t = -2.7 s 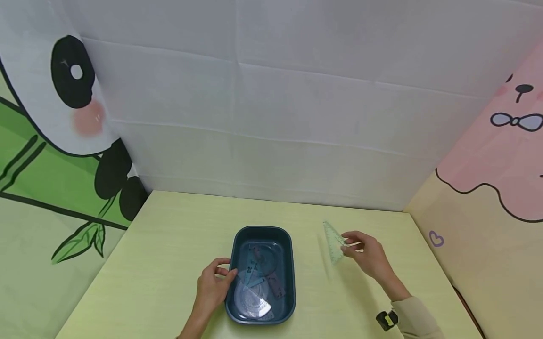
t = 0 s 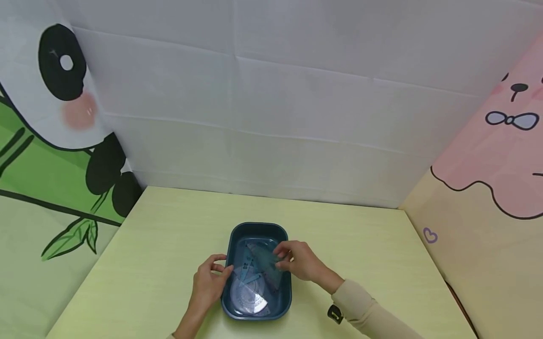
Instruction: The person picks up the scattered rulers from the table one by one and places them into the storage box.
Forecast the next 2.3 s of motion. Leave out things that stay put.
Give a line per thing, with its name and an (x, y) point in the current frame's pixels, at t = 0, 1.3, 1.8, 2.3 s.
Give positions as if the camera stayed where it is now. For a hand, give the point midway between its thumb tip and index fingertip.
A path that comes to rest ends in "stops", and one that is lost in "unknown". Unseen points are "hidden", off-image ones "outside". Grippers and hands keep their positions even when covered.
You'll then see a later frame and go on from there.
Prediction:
translucent green triangle ruler: (267, 264) (251, 278) (252, 281) (254, 282)
right hand: (268, 260) (252, 274) (252, 277) (255, 279)

